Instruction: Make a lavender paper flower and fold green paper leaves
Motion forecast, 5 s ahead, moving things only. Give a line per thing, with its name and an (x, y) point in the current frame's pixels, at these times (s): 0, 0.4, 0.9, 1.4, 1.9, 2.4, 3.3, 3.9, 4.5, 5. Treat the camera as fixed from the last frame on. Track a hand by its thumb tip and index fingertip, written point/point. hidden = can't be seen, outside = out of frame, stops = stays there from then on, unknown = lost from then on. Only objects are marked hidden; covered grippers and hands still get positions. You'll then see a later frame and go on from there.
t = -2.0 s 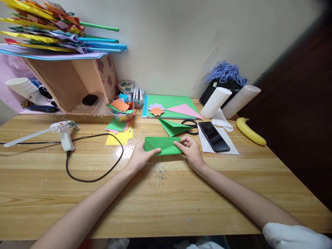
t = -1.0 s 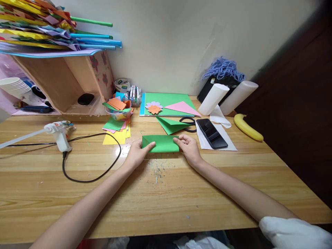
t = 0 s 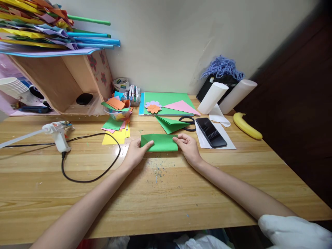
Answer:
creased green paper square: (159, 142) (159, 143) (159, 143) (158, 157) (160, 153) (161, 149) (160, 148) (158, 147) (160, 148) (160, 145)
left hand: (154, 141)/(153, 143) (153, 141)/(153, 143) (154, 141)/(153, 144) (155, 154)/(152, 158) (157, 148)/(155, 155) (156, 145)/(156, 151) (156, 144)/(153, 153) (154, 142)/(149, 152) (157, 145)/(157, 154) (161, 148)/(157, 158)
right hand: (174, 138)/(176, 141) (175, 137)/(175, 139) (175, 137)/(173, 140) (168, 144)/(168, 147) (166, 146)/(164, 145) (161, 149)/(160, 152) (166, 142)/(165, 146) (171, 136)/(169, 142) (165, 146)/(168, 150) (163, 147)/(168, 152)

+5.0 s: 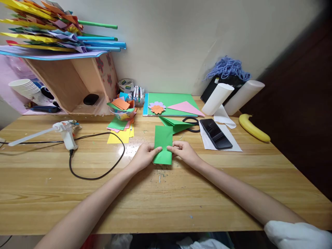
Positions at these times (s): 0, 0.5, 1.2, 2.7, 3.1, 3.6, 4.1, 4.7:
creased green paper square: (163, 145) (165, 142) (164, 137) (166, 139) (163, 136) (166, 139) (160, 135) (162, 138)
left hand: (165, 148)/(161, 158) (165, 148)/(165, 153) (164, 147)/(163, 151) (166, 150)/(161, 152) (165, 148)/(161, 151) (165, 151)/(161, 152) (158, 146)/(153, 149) (161, 149)/(159, 149)
right hand: (167, 147)/(171, 152) (167, 148)/(170, 153) (165, 153)/(165, 150) (171, 142)/(173, 154) (173, 141)/(172, 144) (169, 148)/(170, 152) (181, 133)/(179, 135) (169, 147)/(170, 148)

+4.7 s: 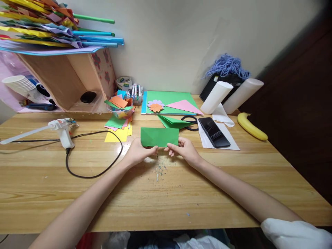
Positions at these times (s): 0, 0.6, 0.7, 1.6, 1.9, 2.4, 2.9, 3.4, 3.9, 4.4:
creased green paper square: (160, 137) (166, 131) (165, 131) (162, 144) (161, 141) (156, 143) (156, 143) (159, 149) (161, 152) (162, 141)
left hand: (159, 148)/(157, 148) (144, 135)/(142, 137) (142, 131)/(141, 134) (155, 134)/(156, 134) (153, 136)/(156, 133) (150, 139)/(149, 133) (150, 140)/(149, 134) (156, 147)/(155, 137) (157, 153)/(158, 138) (156, 144)/(162, 141)
right hand: (167, 145)/(168, 146) (171, 140)/(171, 144) (171, 140)/(171, 144) (173, 142)/(178, 146) (170, 146)/(181, 149) (170, 144)/(169, 141) (174, 149)/(166, 144) (170, 153)/(167, 152) (169, 156)/(168, 153) (170, 144)/(170, 143)

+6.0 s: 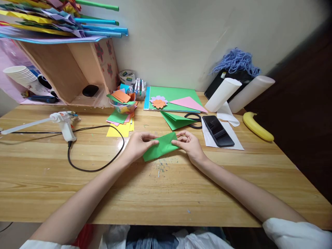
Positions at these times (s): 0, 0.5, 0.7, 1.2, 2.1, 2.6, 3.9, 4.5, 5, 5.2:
creased green paper square: (161, 146) (161, 146) (161, 146) (162, 150) (167, 146) (167, 148) (166, 142) (167, 138) (167, 136) (167, 136)
left hand: (160, 142)/(160, 138) (160, 142)/(159, 142) (159, 141)/(158, 142) (160, 146)/(158, 149) (165, 144)/(159, 148) (165, 146)/(158, 149) (166, 145)/(163, 150) (167, 146)/(166, 152) stops
right hand: (173, 142)/(177, 136) (172, 142)/(175, 138) (172, 142)/(175, 138) (172, 141)/(174, 138) (171, 141)/(171, 144) (176, 135)/(175, 142) (169, 142)/(173, 149) (168, 144)/(167, 146) (166, 147)/(166, 146) (166, 148)/(166, 147)

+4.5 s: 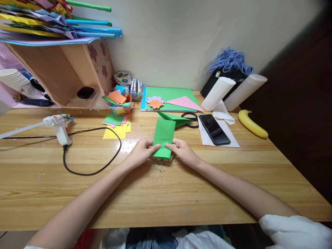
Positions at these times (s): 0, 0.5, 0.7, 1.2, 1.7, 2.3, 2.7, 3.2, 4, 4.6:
creased green paper square: (163, 139) (164, 137) (163, 136) (164, 135) (167, 137) (165, 134) (167, 131) (165, 133) (160, 134) (158, 135)
left hand: (164, 146)/(163, 153) (165, 148)/(164, 154) (164, 147)/(162, 152) (163, 146)/(161, 151) (162, 146)/(159, 151) (165, 149)/(160, 154) (164, 147)/(159, 153) (160, 146)/(156, 149) (150, 143)/(147, 146) (160, 145)/(160, 144)
right hand: (165, 145)/(164, 147) (163, 148)/(163, 146) (163, 149)/(163, 147) (161, 156)/(163, 148) (165, 144)/(169, 160) (172, 133)/(173, 145) (165, 146)/(165, 146) (168, 141)/(169, 146) (172, 135)/(169, 135) (166, 144)/(167, 143)

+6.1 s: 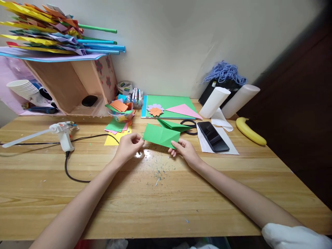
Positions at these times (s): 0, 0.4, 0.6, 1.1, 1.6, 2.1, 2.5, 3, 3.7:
creased green paper square: (161, 136) (162, 136) (161, 143) (156, 142) (152, 149) (155, 149) (156, 148) (156, 154) (153, 151)
left hand: (143, 141)/(142, 144) (142, 136)/(142, 140) (153, 139)/(160, 144) (147, 141)/(149, 135) (149, 146)/(151, 143) (149, 144)/(150, 141) (150, 145)/(152, 142) (159, 178)/(158, 165) (145, 158)/(141, 159)
right hand: (172, 142)/(172, 146) (176, 140)/(179, 142) (174, 147)/(176, 149) (173, 146)/(178, 144) (174, 152)/(170, 143) (174, 151)/(167, 154) (173, 154)/(166, 153) (168, 169)/(164, 160) (165, 154)/(168, 154)

